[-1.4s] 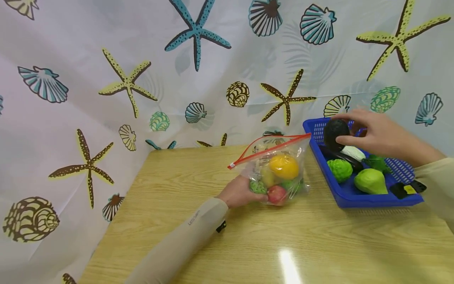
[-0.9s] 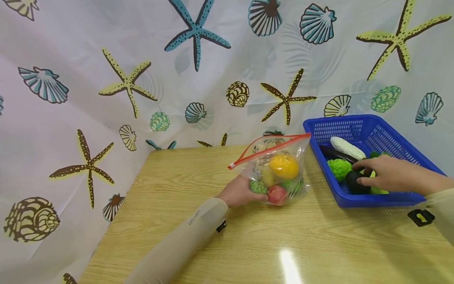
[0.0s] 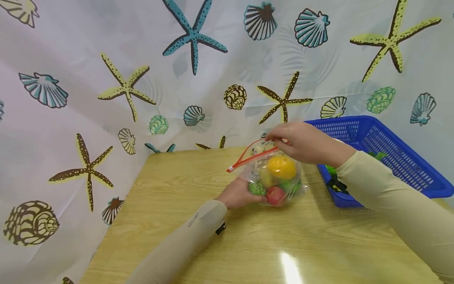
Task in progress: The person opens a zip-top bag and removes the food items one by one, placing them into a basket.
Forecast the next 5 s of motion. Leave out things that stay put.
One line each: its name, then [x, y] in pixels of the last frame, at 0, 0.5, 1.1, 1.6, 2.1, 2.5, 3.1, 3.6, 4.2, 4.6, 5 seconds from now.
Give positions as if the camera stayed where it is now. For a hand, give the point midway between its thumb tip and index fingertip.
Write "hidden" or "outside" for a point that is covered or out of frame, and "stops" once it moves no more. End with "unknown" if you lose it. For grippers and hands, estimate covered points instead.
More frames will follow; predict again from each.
yellow bell pepper: [282, 168] [282, 168] [281, 172] [274, 171] [268, 165] [271, 145] [321, 135] [360, 169] [369, 183] [372, 180] [372, 180]
right hand: [269, 142] [270, 153] [265, 171] [269, 171] [262, 166] [266, 145] [313, 132] [346, 164] [358, 176] [345, 165] [294, 149]

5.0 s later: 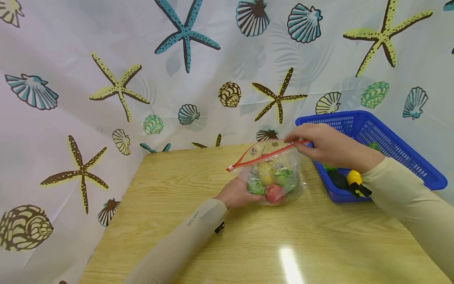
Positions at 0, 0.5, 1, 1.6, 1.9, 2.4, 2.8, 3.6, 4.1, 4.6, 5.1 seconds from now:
green leafy toy cabbage: [284, 177] [284, 177] [284, 177] hidden hidden hidden hidden [268, 165] [309, 136] [352, 173] [352, 178]
right hand: [289, 146] [266, 161] [270, 170] [278, 172] [277, 173] [274, 175] [279, 176] [268, 165] [305, 135] [343, 166] [343, 171]

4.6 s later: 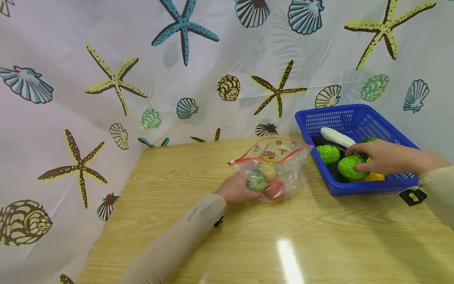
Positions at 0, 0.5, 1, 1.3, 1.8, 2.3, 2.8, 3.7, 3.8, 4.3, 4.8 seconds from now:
clear zip-top bag with red seal: [273, 168] [273, 170] [273, 170] [270, 170] [269, 173] [267, 173] [267, 173] [267, 173] [267, 174] [269, 177] [270, 173]
green dark-speckled toy artichoke: [256, 181] [256, 181] [256, 181] [256, 181] [256, 181] [256, 181] [256, 181] [256, 181] [257, 177] [265, 160] [296, 131]
right hand: [343, 161] [342, 166] [310, 147] [279, 148] [267, 159] unknown

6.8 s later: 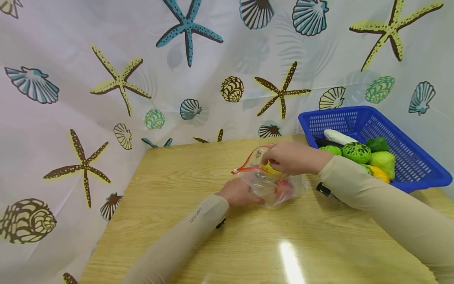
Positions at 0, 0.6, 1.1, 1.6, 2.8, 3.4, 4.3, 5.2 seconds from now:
red apple: [284, 189] [284, 189] hidden hidden [315, 130] [342, 159] stops
right hand: [267, 164] [272, 181] [274, 187] [275, 189] [311, 127] [334, 139] [281, 157] [267, 170]

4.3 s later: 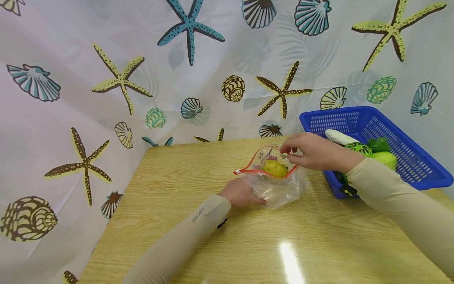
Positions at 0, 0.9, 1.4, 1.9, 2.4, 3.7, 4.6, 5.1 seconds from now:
clear zip-top bag with red seal: [272, 177] [273, 178] [273, 178] [273, 178] [273, 178] [277, 175] [277, 174] [267, 157]
yellow potato: [275, 170] [275, 170] [266, 169] [270, 173] [275, 162] [368, 134] [360, 134] [360, 134]
left hand: [263, 186] [263, 188] [262, 189] [262, 190] [263, 186] [263, 190] [264, 184] [250, 161]
right hand: [283, 157] [268, 169] [266, 171] [267, 174] [272, 160] [360, 126] [306, 146] [284, 153]

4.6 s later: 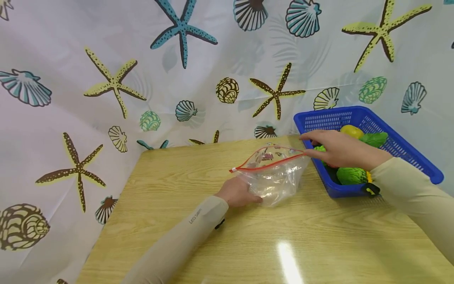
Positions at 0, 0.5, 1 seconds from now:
clear zip-top bag with red seal: [272, 174] [261, 158] [260, 165]
left hand: [259, 185] [245, 162] [242, 147]
right hand: [299, 146] [278, 154] [280, 171]

